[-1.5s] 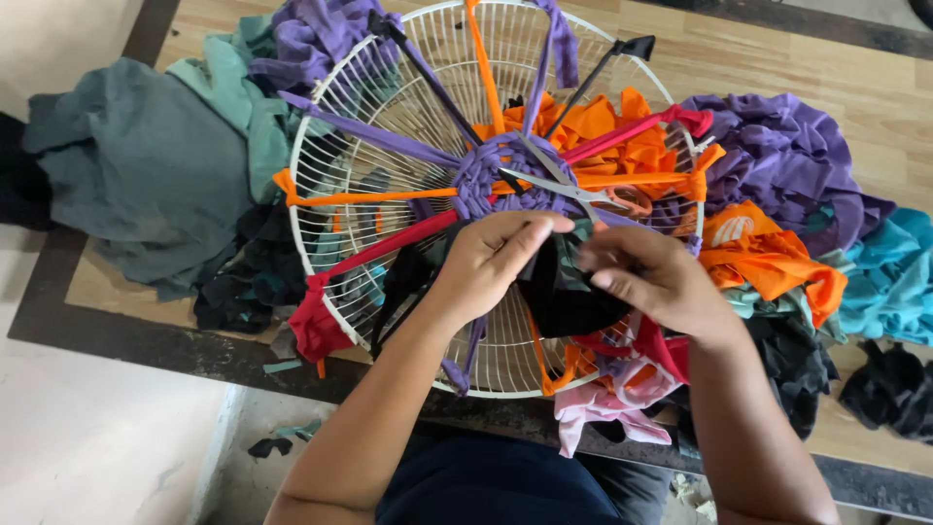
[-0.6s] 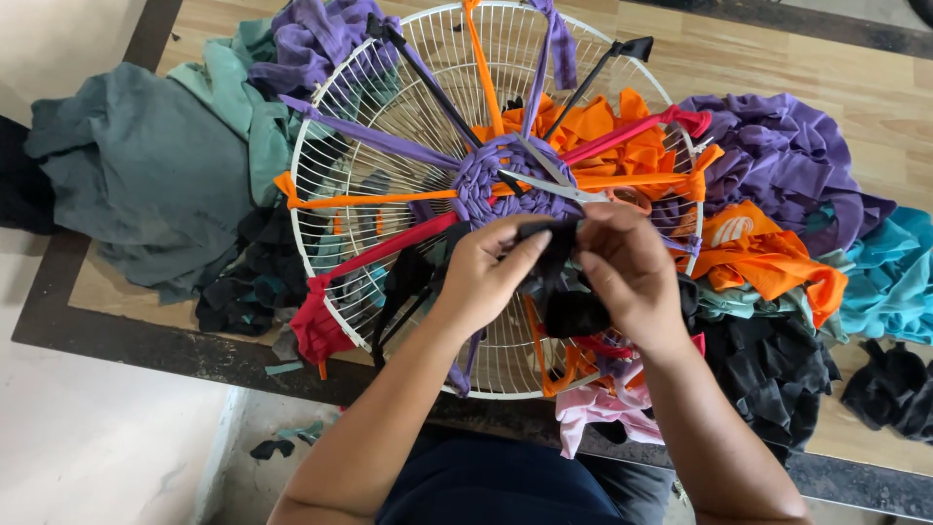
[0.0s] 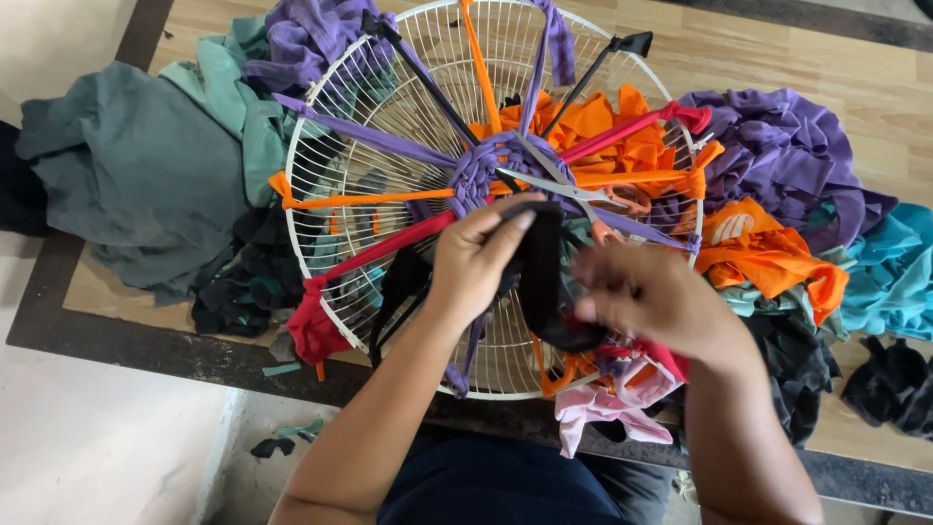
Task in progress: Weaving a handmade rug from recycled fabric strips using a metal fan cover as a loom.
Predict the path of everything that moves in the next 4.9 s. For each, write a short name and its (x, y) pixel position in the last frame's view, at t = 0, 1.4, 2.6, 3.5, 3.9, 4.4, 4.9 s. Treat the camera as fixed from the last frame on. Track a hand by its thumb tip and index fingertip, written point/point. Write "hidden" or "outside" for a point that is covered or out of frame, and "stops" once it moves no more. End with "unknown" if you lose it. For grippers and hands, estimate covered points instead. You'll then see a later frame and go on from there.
orange-handled scissors: (577, 193) (577, 193) (577, 193) (577, 193) (577, 188) (548, 201) (614, 176)
black fabric strip: (545, 280) (562, 286) (566, 294) (569, 302) (563, 302) (559, 297) (557, 295)
left hand: (530, 225)/(538, 204) (543, 256)/(548, 235) (563, 277)/(557, 266) (558, 280)/(551, 274) (546, 263)/(540, 260) (549, 245)/(547, 235) (541, 239)/(546, 239)
right hand: (584, 310)/(580, 277) (576, 250)/(573, 236) (587, 241)/(579, 241) (628, 229)/(631, 210) (609, 236)/(607, 226) (587, 253)/(587, 228) (601, 245)/(614, 208)

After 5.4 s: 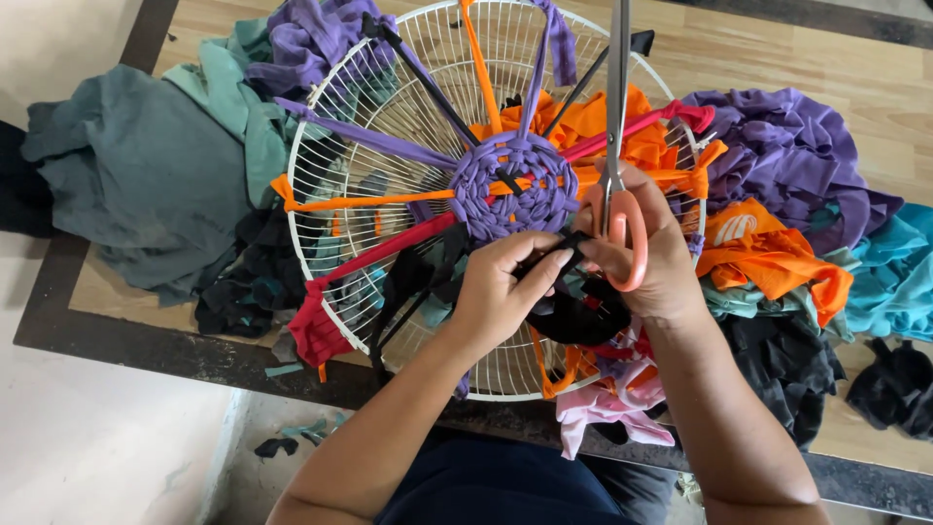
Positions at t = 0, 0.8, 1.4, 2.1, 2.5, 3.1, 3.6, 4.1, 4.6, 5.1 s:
orange-handled scissors: (611, 172) (556, 244) (557, 241) (574, 258) (582, 264) (601, 265) (618, 275) (626, 276) (606, 271) (616, 275)
black fabric strip: (571, 299) (533, 278) (531, 275) (539, 284) (544, 291) (553, 299) stops
left hand: (564, 259)/(566, 249) (481, 198)/(492, 187) (491, 203)/(501, 197) (517, 206)/(523, 203) (523, 211)/(526, 208) (534, 233)/(532, 232) (531, 240)/(534, 233) (534, 241)/(536, 239) (539, 240)/(539, 236) (536, 244)/(536, 243)
right hand: (583, 252)/(604, 170) (569, 334)/(567, 232) (565, 327)/(569, 232) (575, 324)/(573, 248) (585, 324)/(578, 253) (619, 333)/(605, 253) (640, 332)/(610, 265) (644, 310)/(615, 270) (615, 330)/(597, 258) (632, 318)/(604, 262)

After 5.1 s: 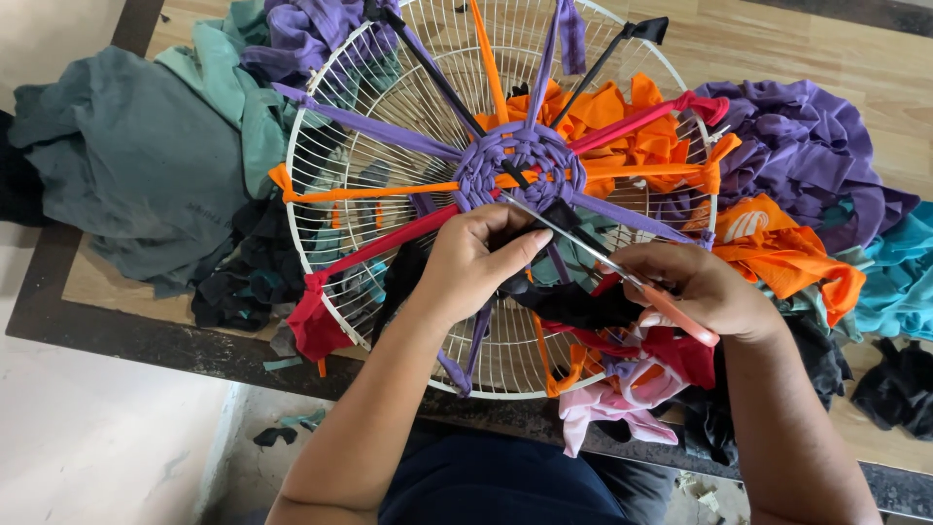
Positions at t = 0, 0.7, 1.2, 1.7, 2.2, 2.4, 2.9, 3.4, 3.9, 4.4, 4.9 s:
orange-handled scissors: (624, 274) (636, 276) (642, 278) (657, 235) (555, 173) stops
left hand: (543, 241)/(543, 240) (540, 247)/(540, 251) (547, 243)/(546, 244) (569, 257)/(567, 245) (562, 262)/(561, 245) (568, 259)/(570, 246) (565, 257)/(565, 243) (566, 249)/(559, 241) (556, 248)/(553, 232) stops
right hand: (639, 318)/(611, 260) (654, 323)/(625, 269) (662, 312)/(635, 271) (667, 286)/(659, 232) (585, 212)/(586, 191) (590, 223)/(590, 206) (581, 259)/(585, 249) (584, 254)/(588, 240) (578, 253)/(588, 240) (575, 256)/(586, 244) (595, 251)/(585, 233)

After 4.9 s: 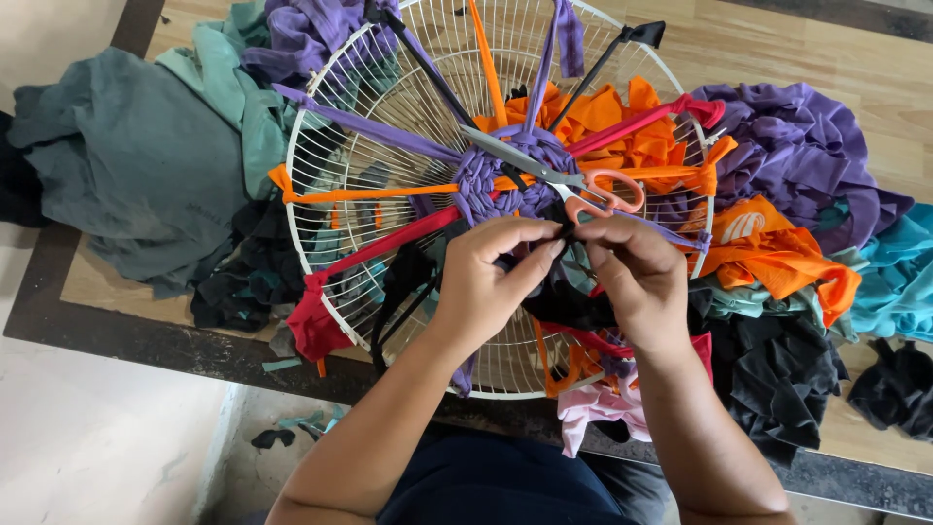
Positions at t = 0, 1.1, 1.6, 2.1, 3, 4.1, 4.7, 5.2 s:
orange-handled scissors: (555, 176) (560, 175) (572, 234) (562, 228) (565, 229) (589, 166) (582, 187) (582, 187)
black fabric strip: (566, 299) (562, 296) (543, 285) (540, 282) (541, 283) (553, 294) (544, 265) (554, 274)
left hand: (558, 249)/(555, 233) (536, 227)/(538, 216) (502, 205)/(509, 197) (505, 208)/(509, 206) (514, 211)/(516, 205) (522, 219)/(523, 213) (529, 223)/(526, 206) (522, 208)/(522, 201)
right hand: (596, 249)/(586, 231) (591, 213)/(596, 170) (590, 310)/(596, 224) (574, 303)/(588, 216) (581, 282)/(586, 221) (609, 217)/(630, 174) (540, 292)/(537, 279) (571, 294)/(574, 272)

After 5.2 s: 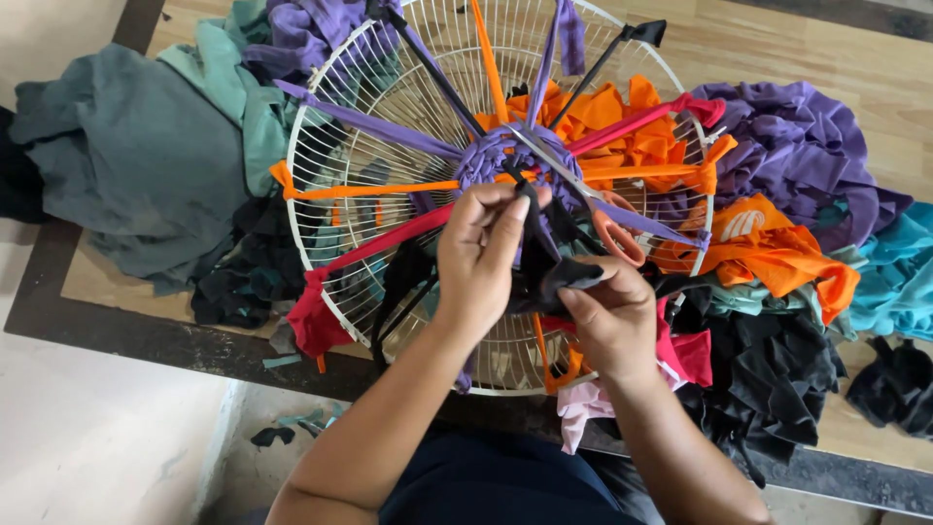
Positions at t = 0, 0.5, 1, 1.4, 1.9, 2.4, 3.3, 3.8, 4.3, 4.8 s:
black fabric strip: (551, 274) (596, 292) (598, 296) (596, 296) (596, 291) (591, 292) (584, 292) stops
left hand: (519, 208)/(519, 202) (574, 288)/(592, 269) (594, 295)/(584, 277) (591, 300)/(585, 284) (598, 306)/(579, 286) (601, 293)/(591, 272) (598, 288)/(586, 266) (589, 286)/(577, 267) (576, 273)/(562, 258) (579, 274)/(572, 257)
right hand: (567, 294)/(571, 272) (599, 295)/(614, 284) (617, 282)/(615, 271) (613, 290)/(620, 277) (633, 270)/(628, 266) (634, 267)/(622, 271) (609, 271)/(609, 272) (601, 272)/(604, 264) (591, 274)/(601, 263) (593, 269)/(602, 264)

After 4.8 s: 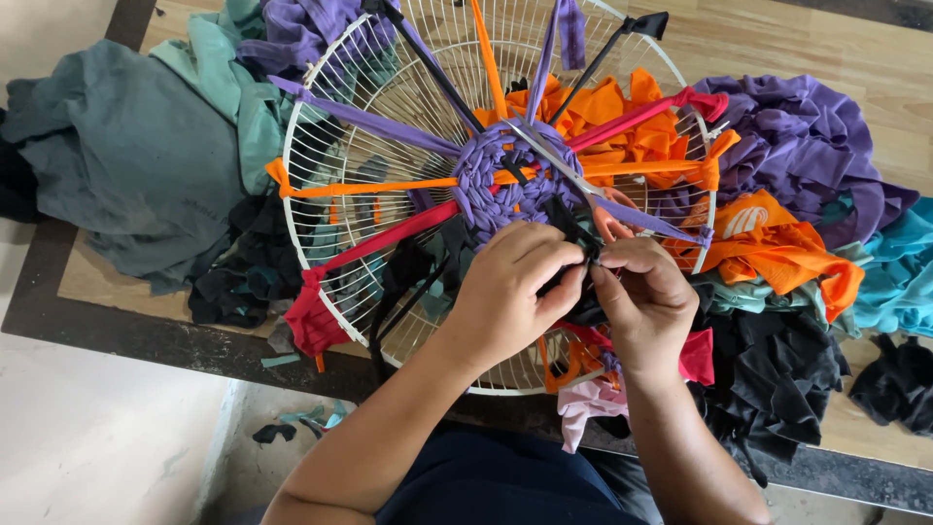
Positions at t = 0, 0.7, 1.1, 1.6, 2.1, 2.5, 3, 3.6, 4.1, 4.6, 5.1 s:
orange-handled scissors: (580, 182) (580, 182) (580, 182) (580, 182) (580, 182) (578, 186) (582, 145) (583, 212) (571, 245) stops
black fabric strip: (583, 289) (574, 288) (551, 281) (561, 286) (574, 296) (568, 293) (548, 286) (529, 276) (532, 278) stops
left hand: (582, 274)/(575, 257) (572, 265)/(561, 243) (565, 280)/(543, 256) (561, 284)/(552, 266) (568, 288)/(569, 268) (564, 264)/(555, 250) (536, 237)/(526, 229) (513, 217)/(510, 213) (516, 220)/(512, 214) (530, 226)/(524, 213) (526, 223)/(526, 204)
right hand: (595, 268)/(605, 263) (600, 276)/(586, 256) (588, 309)/(572, 268) (601, 310)/(584, 277) (590, 279)/(596, 274) (611, 238)/(624, 229) (621, 211)/(628, 195) (587, 283)/(601, 234) (583, 314)/(579, 230) (588, 326)/(581, 237) (584, 310)/(581, 243)

